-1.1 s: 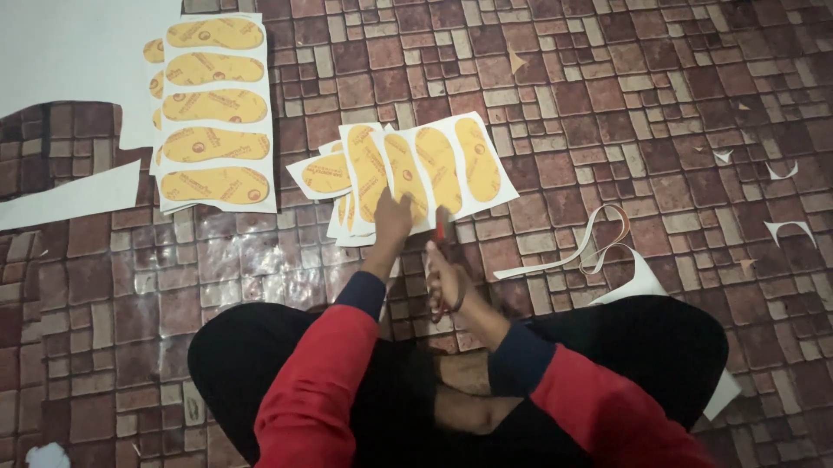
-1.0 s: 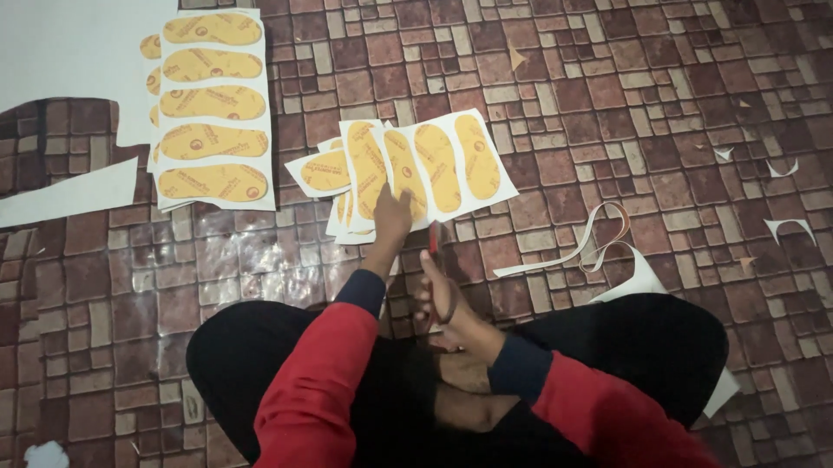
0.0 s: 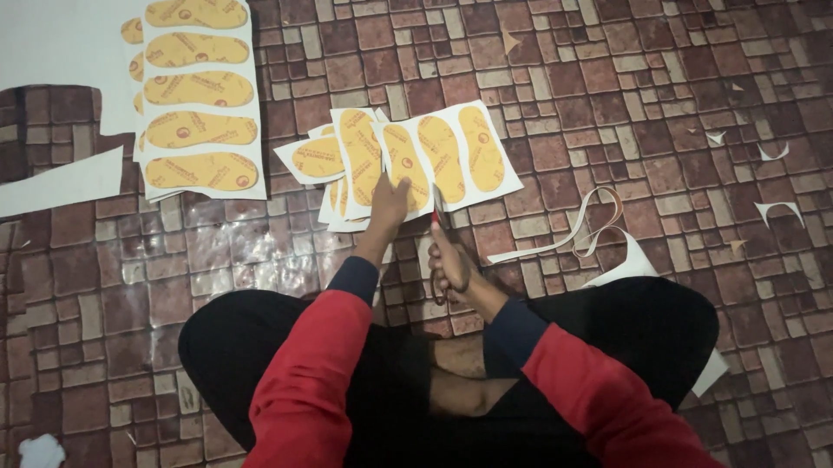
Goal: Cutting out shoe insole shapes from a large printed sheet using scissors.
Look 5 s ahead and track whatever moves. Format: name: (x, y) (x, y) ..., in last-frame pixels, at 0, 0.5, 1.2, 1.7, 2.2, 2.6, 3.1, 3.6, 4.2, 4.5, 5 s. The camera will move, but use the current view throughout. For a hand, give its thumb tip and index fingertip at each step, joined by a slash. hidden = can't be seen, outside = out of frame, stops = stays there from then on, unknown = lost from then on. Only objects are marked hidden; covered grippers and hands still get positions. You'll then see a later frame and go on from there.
red-handled scissors: (437, 231) (443, 220) (451, 215) (447, 211) (449, 203) (449, 202) (451, 199) (478, 200) (476, 192) (440, 237) (428, 239)
white sheet with yellow insoles: (445, 160) (446, 164) (456, 180) (456, 187) (460, 194) (462, 195) (465, 197) (493, 212) (469, 195) (432, 166) (416, 155)
single yellow insole on white backing: hidden hidden hidden hidden hidden hidden hidden (384, 165) (346, 161) stops
left hand: (412, 173)/(391, 168) (415, 178)/(400, 173) (422, 194)/(407, 186) (423, 200)/(410, 198) (421, 200)/(415, 198) (423, 199)/(407, 191) (425, 196)/(411, 190) (406, 180)/(392, 181) (456, 203)/(442, 224) (412, 184)/(400, 180) (405, 167)/(381, 157)
right hand: (435, 223)/(435, 255) (438, 215)/(441, 250) (438, 202)/(443, 238) (438, 201)/(438, 236) (424, 173)/(428, 202) (428, 182)/(439, 218) (436, 184)/(443, 217) (450, 198)/(466, 222) (453, 214)/(464, 213) (427, 227)/(437, 254) (417, 239)/(411, 269)

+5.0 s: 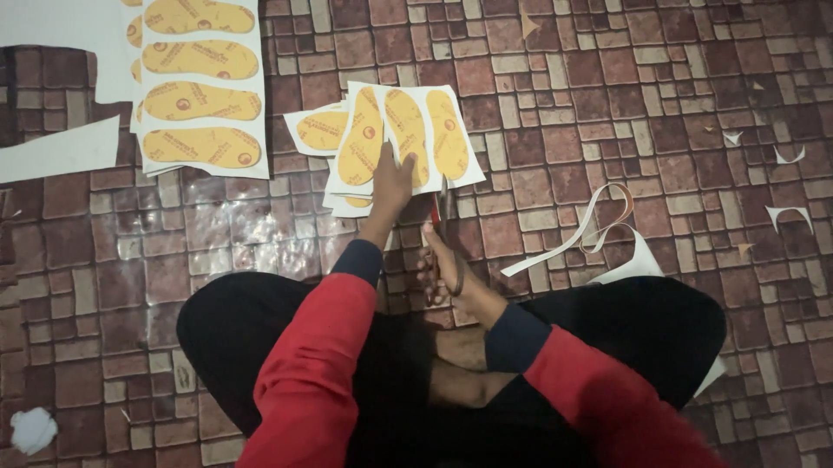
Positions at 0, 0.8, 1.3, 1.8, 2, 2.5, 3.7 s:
red-handled scissors: (437, 227) (441, 217) (447, 209) (453, 195) (454, 195) (456, 189) (480, 186)
white sheet with yellow insoles: (428, 139) (438, 149) (442, 152) (448, 158) (448, 161) (449, 171) (463, 208)
left hand: (416, 151)/(391, 139) (419, 160)/(402, 147) (428, 162)/(412, 151) (441, 170)/(411, 140) (442, 172)/(410, 141) (438, 181)/(409, 141) (438, 188)/(421, 146)
right hand: (427, 227)/(418, 257) (438, 216)/(437, 246) (442, 201)/(438, 235) (450, 185)/(442, 221) (452, 187)/(446, 221) (455, 181)/(451, 215) (474, 179)/(471, 208)

